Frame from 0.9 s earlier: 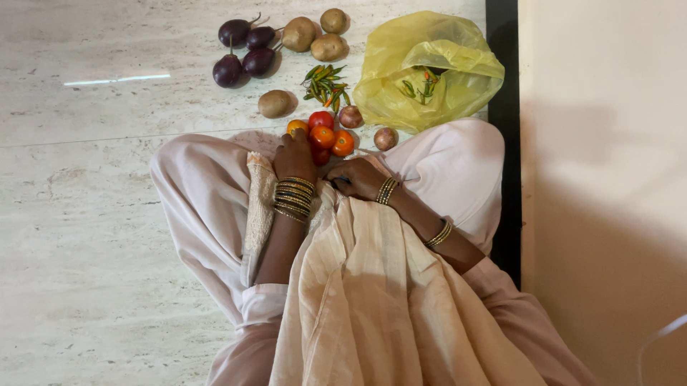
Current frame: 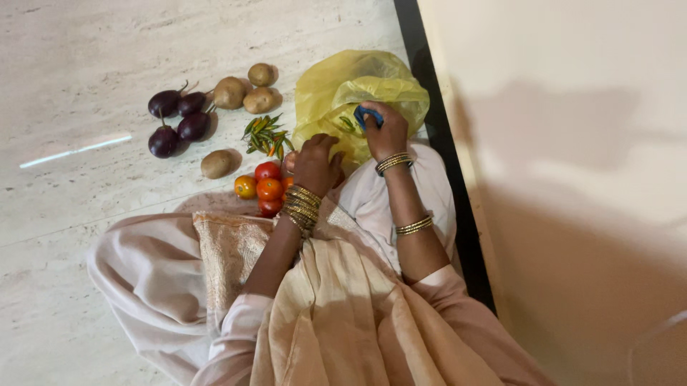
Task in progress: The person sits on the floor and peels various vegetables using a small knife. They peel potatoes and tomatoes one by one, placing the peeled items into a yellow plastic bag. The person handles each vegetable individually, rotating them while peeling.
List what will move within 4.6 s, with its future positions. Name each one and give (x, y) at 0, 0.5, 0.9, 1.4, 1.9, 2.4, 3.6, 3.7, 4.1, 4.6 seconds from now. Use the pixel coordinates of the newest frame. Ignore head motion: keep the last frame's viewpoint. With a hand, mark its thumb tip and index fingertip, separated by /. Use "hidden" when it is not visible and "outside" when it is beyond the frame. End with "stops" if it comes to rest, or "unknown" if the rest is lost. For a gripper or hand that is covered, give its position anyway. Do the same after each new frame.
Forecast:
small blue knife: (367, 115) (375, 111) (370, 118) (339, 148) (296, 195) (300, 211) (308, 199) (305, 203) (308, 205) (311, 202)
yellow plastic bag: (360, 102) (357, 104) (352, 110) (342, 131) stops
left hand: (337, 153)/(334, 139) (373, 124)/(370, 120) (373, 126)/(370, 121) (344, 143)/(340, 141) (310, 195)/(310, 184) (310, 198)/(308, 181) (304, 200)/(305, 184) (303, 200)/(303, 183) (304, 202)/(304, 186) (304, 203)/(306, 187)
right hand: (369, 113)/(365, 103) (375, 109)/(374, 99) (369, 115)/(369, 105) (342, 144)/(336, 134) (302, 192)/(290, 186) (303, 202)/(291, 196) (311, 195)/(301, 187) (308, 198)/(297, 191) (312, 199)/(301, 193) (315, 197)/(304, 191)

